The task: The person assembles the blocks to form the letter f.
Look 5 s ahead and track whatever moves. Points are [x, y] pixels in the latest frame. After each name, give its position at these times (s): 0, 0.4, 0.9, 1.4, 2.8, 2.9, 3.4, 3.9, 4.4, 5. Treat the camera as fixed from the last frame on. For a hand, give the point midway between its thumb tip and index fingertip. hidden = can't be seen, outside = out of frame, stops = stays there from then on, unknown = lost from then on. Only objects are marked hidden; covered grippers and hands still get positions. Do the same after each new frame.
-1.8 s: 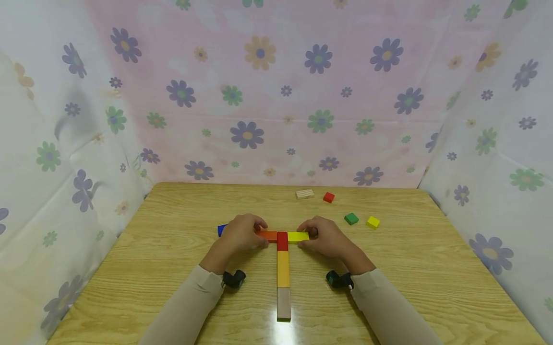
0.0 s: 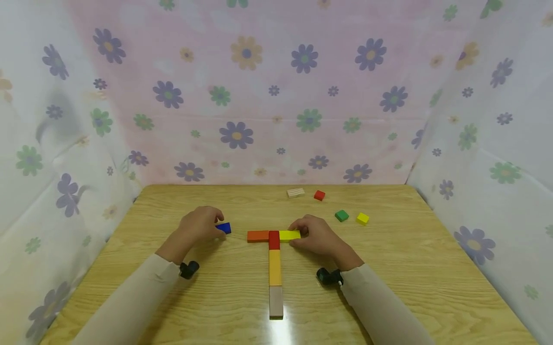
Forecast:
blue rectangular block: [223, 228] [221, 229] [221, 230] [223, 227] [243, 216] [245, 216] [250, 214] [257, 214] [266, 215] [269, 219]
left hand: [228, 230] [227, 230] [228, 231] [230, 230] [251, 217] [253, 217] [259, 211] [264, 208] [270, 212] [274, 215]

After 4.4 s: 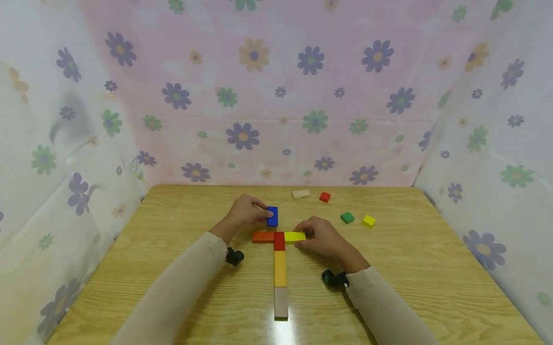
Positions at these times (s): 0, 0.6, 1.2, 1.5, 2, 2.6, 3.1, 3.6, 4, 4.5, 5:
left hand: [275, 213] [279, 216] [281, 218] [284, 219] stops

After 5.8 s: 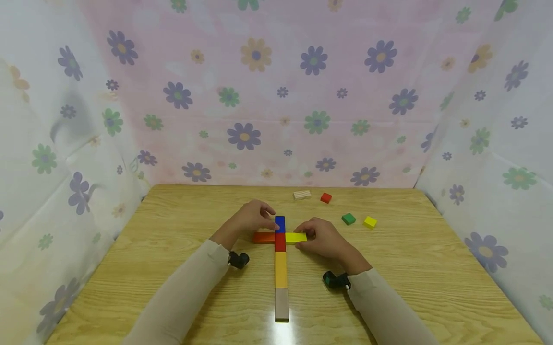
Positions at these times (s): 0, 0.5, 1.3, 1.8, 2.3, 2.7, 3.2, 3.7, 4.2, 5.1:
left hand: [282, 222] [276, 226] [272, 232] [273, 237] stops
right hand: [300, 242] [300, 242] [300, 242] [300, 242] [300, 242] [300, 243] [301, 237] [304, 226] [307, 204] [307, 206]

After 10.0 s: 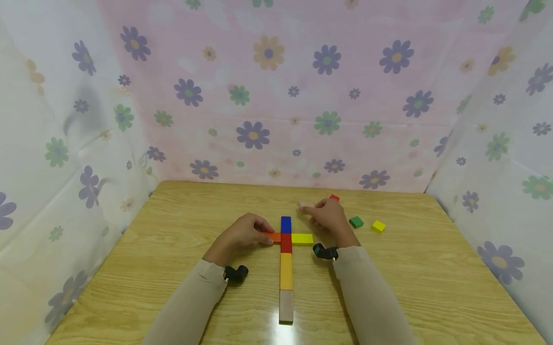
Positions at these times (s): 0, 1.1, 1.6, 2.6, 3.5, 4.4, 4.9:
right hand: [312, 211] [307, 220] [306, 221] [307, 221] [309, 212] stops

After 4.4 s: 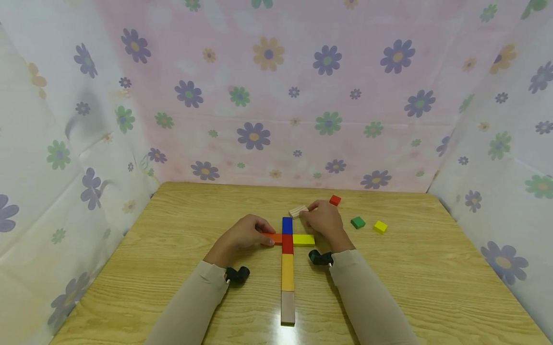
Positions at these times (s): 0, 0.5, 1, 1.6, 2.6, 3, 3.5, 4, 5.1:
right hand: [309, 213] [309, 213] [309, 214] [309, 214] [315, 206] [321, 201] [334, 198] [338, 199] [341, 202]

